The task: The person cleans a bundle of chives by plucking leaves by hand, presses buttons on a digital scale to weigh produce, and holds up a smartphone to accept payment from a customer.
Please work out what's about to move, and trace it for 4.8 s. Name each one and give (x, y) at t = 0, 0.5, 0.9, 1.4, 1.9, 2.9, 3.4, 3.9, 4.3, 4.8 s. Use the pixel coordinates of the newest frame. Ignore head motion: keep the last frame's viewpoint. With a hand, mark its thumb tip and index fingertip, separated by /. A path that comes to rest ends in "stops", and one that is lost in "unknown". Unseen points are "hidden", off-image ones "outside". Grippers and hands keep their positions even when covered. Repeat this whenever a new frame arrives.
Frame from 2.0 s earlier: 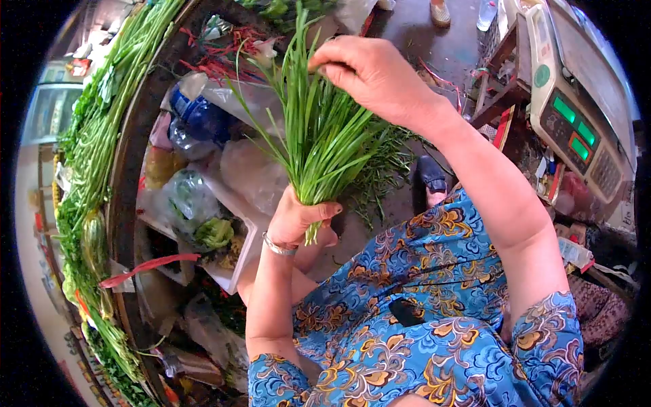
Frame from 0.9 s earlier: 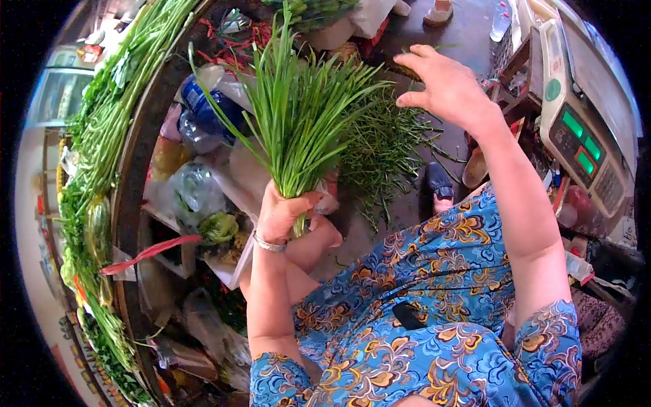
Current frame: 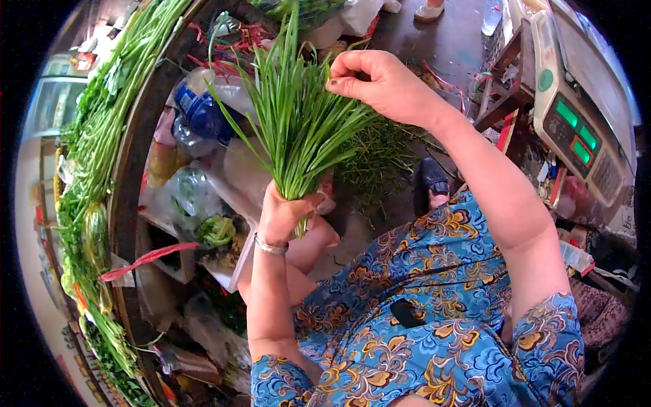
bundle of green chives: (295, 137) (290, 134) (291, 130) (296, 128) (311, 137) (312, 132) (250, 125) (257, 129) (276, 129) (289, 124)
left hand: (323, 199)/(320, 176) (317, 197)/(312, 177) (312, 198)/(307, 183) (320, 198)/(313, 184) (327, 216)/(324, 179) (319, 221)/(321, 190) (288, 189)/(286, 172) (297, 189)/(295, 176) (314, 194)/(310, 171) (324, 201)/(320, 172)
right hand: (331, 88)/(342, 89) (373, 62)/(370, 73) (354, 72)/(355, 65) (363, 62)/(370, 59) (358, 62)/(351, 44) (406, 11)/(398, 17) (390, 58)/(382, 55) (375, 75)/(364, 58) (329, 87)/(323, 68) (360, 38)/(361, 28)

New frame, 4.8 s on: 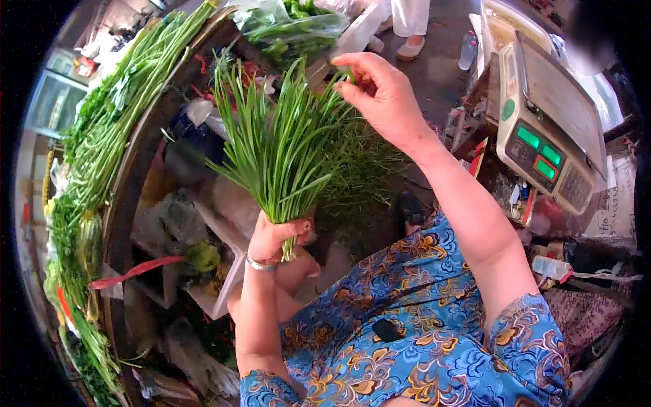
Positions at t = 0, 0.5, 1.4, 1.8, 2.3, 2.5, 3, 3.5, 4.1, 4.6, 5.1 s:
bundle of green chives: (281, 158) (287, 155) (235, 139) (272, 131) (260, 134) (260, 135) (262, 142) (294, 138) (289, 139) (290, 137) (278, 147)
left hand: (309, 225)/(305, 200) (309, 224)/(308, 204) (283, 206)/(281, 197) (309, 209)/(300, 196) (297, 204)/(291, 183) (298, 199)/(292, 184) (298, 200)/(292, 192) (314, 207)/(312, 189) (304, 205)/(301, 188) (304, 210)/(302, 193) (303, 212)/(302, 198)
right hand: (343, 87)/(344, 78) (342, 113)/(348, 109) (334, 166)/(331, 157) (293, 178)/(281, 155) (305, 169)/(290, 149) (306, 168)/(291, 148) (347, 110)/(347, 114) (361, 98)/(357, 91) (362, 103)/(359, 93) (360, 99)/(362, 88) (361, 98)/(363, 88)

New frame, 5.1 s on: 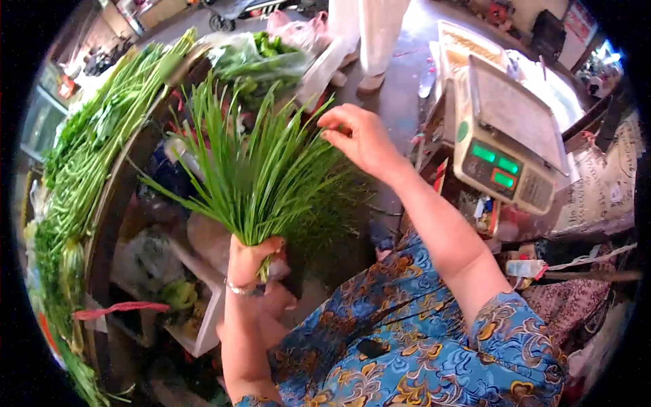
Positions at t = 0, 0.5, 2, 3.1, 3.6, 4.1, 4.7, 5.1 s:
bundle of green chives: (252, 183) (254, 185) (275, 176) (249, 184) (237, 204) (202, 243) (195, 239) (196, 252)
left hand: (278, 243)/(276, 230) (278, 244)/(278, 226) (281, 237)/(282, 235) (271, 231)/(263, 213) (263, 253)/(258, 244) (241, 281)/(240, 280) (223, 281)/(243, 269) (226, 283)/(231, 275)
right hand: (325, 135)/(327, 126) (322, 138)/(322, 131) (346, 139)/(341, 137) (505, 211)/(499, 192) (570, 205)/(566, 195) (567, 196)/(563, 188) (566, 186)/(566, 176) (595, 154)/(620, 154)

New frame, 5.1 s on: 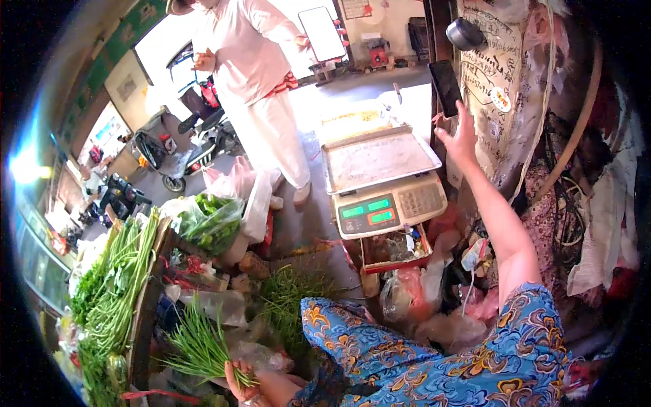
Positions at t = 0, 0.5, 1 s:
right hand: (439, 129)/(459, 102) (437, 106)/(464, 82) (443, 102)/(464, 81)

